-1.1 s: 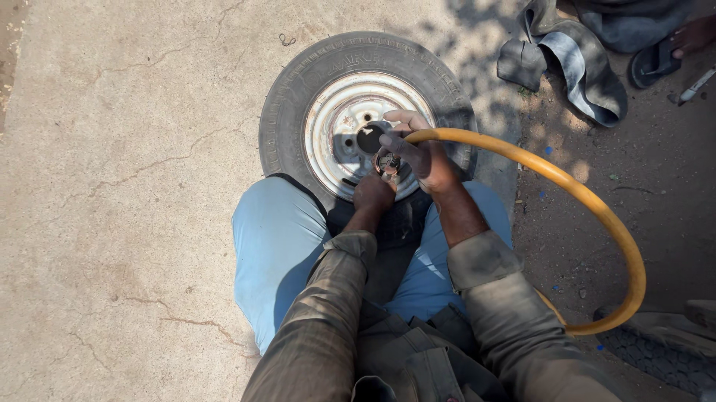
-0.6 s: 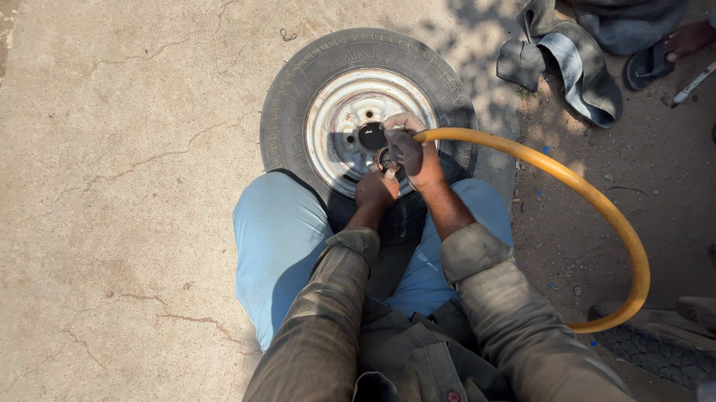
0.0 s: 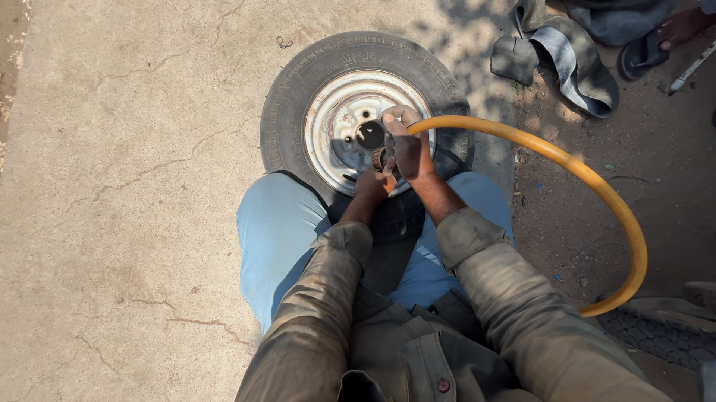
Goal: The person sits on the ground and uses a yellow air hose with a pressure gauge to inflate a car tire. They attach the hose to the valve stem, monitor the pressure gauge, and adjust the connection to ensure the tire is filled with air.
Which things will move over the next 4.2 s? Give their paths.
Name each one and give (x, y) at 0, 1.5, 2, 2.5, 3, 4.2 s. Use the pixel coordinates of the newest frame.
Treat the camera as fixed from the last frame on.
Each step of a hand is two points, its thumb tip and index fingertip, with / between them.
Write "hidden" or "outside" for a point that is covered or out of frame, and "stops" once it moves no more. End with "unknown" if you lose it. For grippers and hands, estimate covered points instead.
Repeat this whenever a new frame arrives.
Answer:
yellow air hose: (600, 186) (539, 109) (523, 128) (521, 133) (522, 139) outside
dial tire pressure gauge with metal stem: (384, 162) (296, 146) (301, 147) (301, 151) (303, 153) (321, 172)
left hand: (390, 171)/(376, 175) (308, 137)/(318, 143) (310, 137)/(323, 146) (310, 141)/(323, 144) (311, 143)/(322, 151) (346, 177)/(336, 179)
right hand: (388, 116)/(385, 118) (378, 198)/(365, 176) (381, 205)/(369, 184) (381, 205)/(366, 188) (383, 200)/(375, 180) (524, 155)/(534, 156)

